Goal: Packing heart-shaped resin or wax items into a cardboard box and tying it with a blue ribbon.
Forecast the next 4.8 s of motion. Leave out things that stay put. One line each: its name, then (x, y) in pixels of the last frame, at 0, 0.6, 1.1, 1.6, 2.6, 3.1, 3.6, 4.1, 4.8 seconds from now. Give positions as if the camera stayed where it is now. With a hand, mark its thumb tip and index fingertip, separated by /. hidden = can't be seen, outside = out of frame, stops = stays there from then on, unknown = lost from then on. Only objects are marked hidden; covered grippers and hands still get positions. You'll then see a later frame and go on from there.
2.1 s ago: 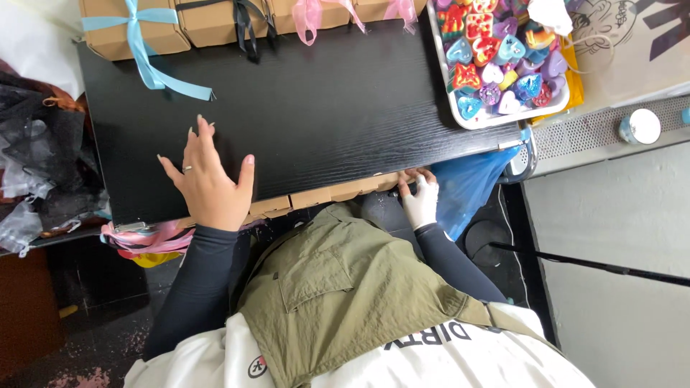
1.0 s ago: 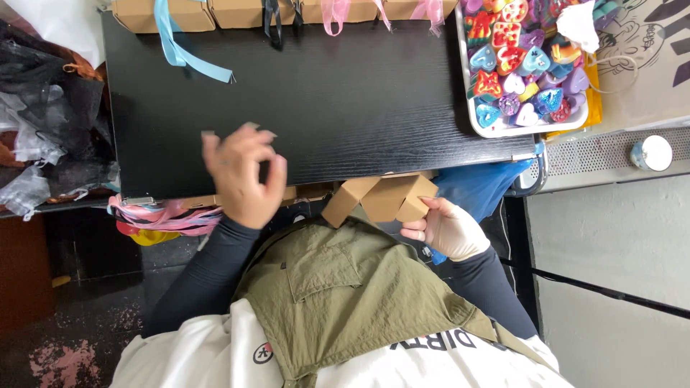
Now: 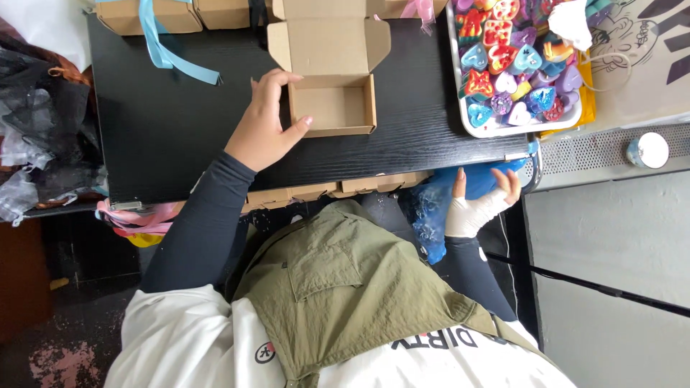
blue plastic bag: (440, 205) (472, 193) (475, 194) (476, 197) (482, 192) (461, 190) (485, 189) (481, 187) (489, 190)
handful of shredded paper: hidden hidden hidden (412, 202) (432, 195) (517, 185) (450, 192) (438, 198) (439, 200)
left hand: (311, 124)/(296, 82) (399, 234)/(407, 230) (401, 218)/(395, 191) (400, 218)/(394, 182) (403, 202)/(396, 199) (397, 207)/(396, 201) (404, 213)/(405, 207) (408, 210)/(405, 205) (408, 238)/(421, 208)
right hand: (460, 172)/(485, 173) (435, 181)/(426, 180) (408, 220)/(401, 201) (411, 211)/(413, 200) (418, 199)/(430, 189) (516, 182)/(516, 175) (455, 177)/(441, 185) (421, 204)/(433, 205) (448, 182)/(441, 186)

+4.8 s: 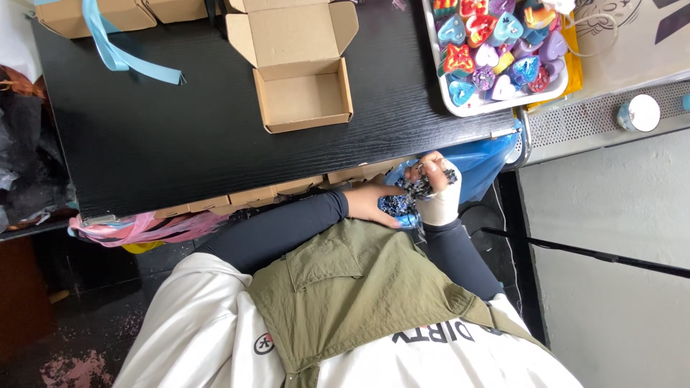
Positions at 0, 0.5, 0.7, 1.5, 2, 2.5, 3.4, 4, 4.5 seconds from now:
open cardboard box: (302, 77) (302, 77) (302, 77) (302, 77) (302, 77) (302, 77) (302, 77) (294, 111) (293, 122)
blue plastic bag: (469, 170) (444, 176) (453, 178) (456, 181) (441, 184) stops
handful of shredded paper: (423, 183) (514, 180) (560, 186) (405, 197) (451, 193) (358, 190) (291, 175) (308, 138) (279, 143)
left hand: (397, 224)/(409, 192) (388, 197)/(386, 194) (387, 194)/(380, 196) (387, 206)/(390, 200) (394, 213)/(404, 201) (343, 140)/(396, 163) (260, 147)/(288, 157) (331, 148)/(318, 111) (290, 183)/(265, 163)
right hand: (430, 164)/(424, 169) (577, 159)/(553, 167) (635, 176)/(606, 181) (396, 194)/(390, 197) (443, 203)/(451, 189) (362, 181)/(365, 167) (306, 200)/(315, 156) (322, 186)/(317, 163) (310, 194)/(305, 165)

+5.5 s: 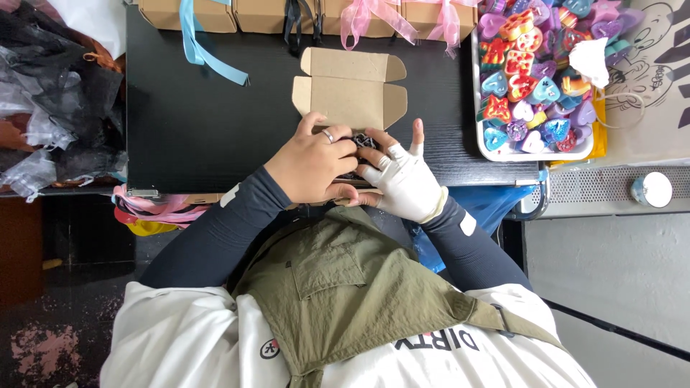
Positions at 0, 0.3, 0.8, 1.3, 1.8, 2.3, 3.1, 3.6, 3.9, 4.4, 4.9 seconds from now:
white tissue: (590, 60) (590, 60) (590, 60) (590, 60) (590, 60) (594, 54) hidden hidden hidden (422, 166) (413, 160)
red diamond-shaped wax piece: hidden hidden hidden hidden hidden hidden hidden hidden (523, 94) (381, 176) (373, 196)
left hand: (360, 196)/(343, 169) (341, 197)/(320, 167) (360, 201)/(347, 166) (336, 181)/(321, 158) (339, 181)/(328, 164) (340, 176)/(327, 134) (335, 172)/(324, 128) (336, 172)/(323, 129) (338, 166)/(336, 144) (380, 191)/(393, 151) (366, 206)/(372, 148)
right hand: (349, 202)/(360, 167) (361, 201)/(371, 171) (356, 197)/(365, 161) (360, 191)/(373, 173) (355, 195)/(372, 163) (572, 65)/(627, 35) (622, 43)/(621, 34) (562, 53)/(602, 20) (491, 110)/(558, 81) (373, 196)/(409, 145) (401, 157)/(429, 111)

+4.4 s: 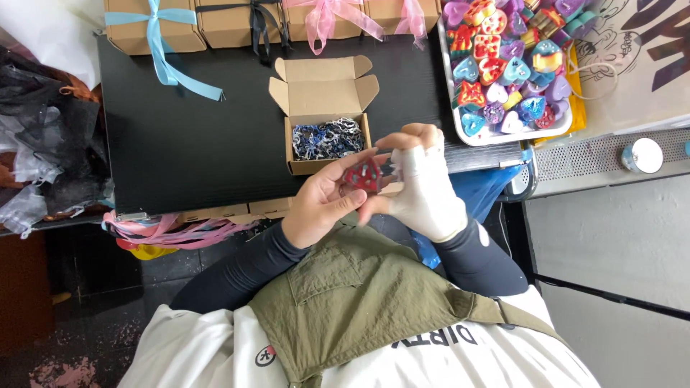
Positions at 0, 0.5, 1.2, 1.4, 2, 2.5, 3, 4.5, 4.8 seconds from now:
white tissue: (398, 162) (390, 157) (367, 194) (374, 187) (339, 227) (380, 205) (377, 212) (363, 210) (491, 178)
red diamond-shaped wax piece: (362, 176) (357, 197) (348, 205) (347, 198) (332, 166) (358, 181) (363, 188) (339, 175) (267, 156)
left hand: (362, 190)/(373, 149) (350, 207)/(352, 148) (348, 216)/(333, 146) (352, 212)/(341, 154) (343, 182)/(326, 146) (347, 197)/(346, 155) (350, 208)/(353, 163) (329, 191)/(337, 158) (273, 170)/(264, 142)
right hand: (357, 196)/(385, 142) (381, 155)/(404, 107) (363, 204)/(343, 175) (371, 192)/(355, 166) (359, 222)/(347, 214) (349, 216)/(381, 196) (355, 222)/(382, 200) (373, 204)/(364, 209) (504, 158)/(485, 171)

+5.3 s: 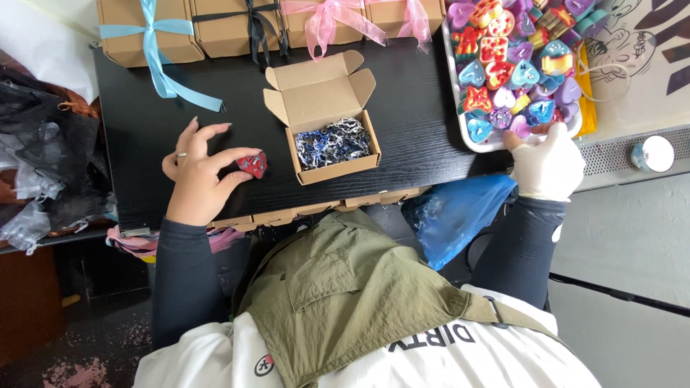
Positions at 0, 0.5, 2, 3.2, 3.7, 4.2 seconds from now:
white tissue: (510, 179) (529, 179) (365, 208) (351, 240) (394, 214) hidden
pink-purple wax heart: (521, 127) (520, 129) (336, 225) (356, 230) (326, 201) (215, 173)
left hand: (250, 177)/(252, 156) (257, 175)/(238, 132) (346, 237)/(311, 147) (364, 271)/(373, 211) (340, 227)/(341, 181) (226, 178)/(209, 161)
right hand: (505, 138)/(538, 136) (521, 138)/(538, 142) (354, 225)/(351, 213) (367, 235)/(331, 198) (395, 220)/(388, 216) (518, 127)/(553, 116)

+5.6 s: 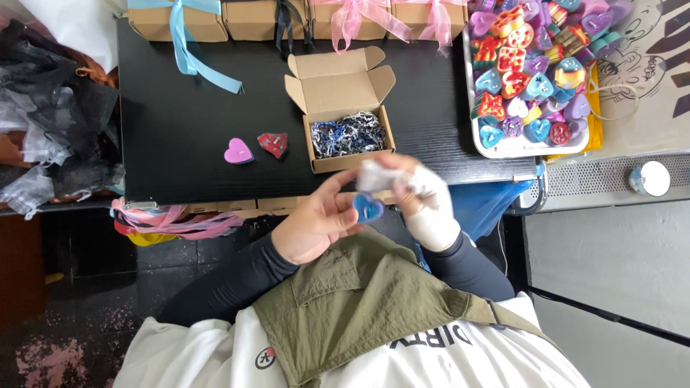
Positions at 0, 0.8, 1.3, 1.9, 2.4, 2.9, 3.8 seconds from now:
white tissue: (379, 177) (360, 226) (362, 183) (388, 217) (408, 193) (363, 174) (561, 110)
blue and lavender wax heart: (368, 208) (344, 180) (367, 207) (365, 214) (356, 189) (346, 190) (325, 192)
left hand: (353, 215)/(367, 176) (349, 197)/(347, 164) (373, 220)/(371, 190) (370, 229)/(377, 197) (331, 193)/(369, 183) (349, 201)/(365, 175) (319, 194)/(306, 182)
right hand: (402, 178)/(394, 153) (381, 211)/(371, 191) (397, 209)/(360, 168) (380, 209)/(370, 217) (406, 194)/(399, 172) (365, 195)/(355, 185) (571, 110)/(588, 113)

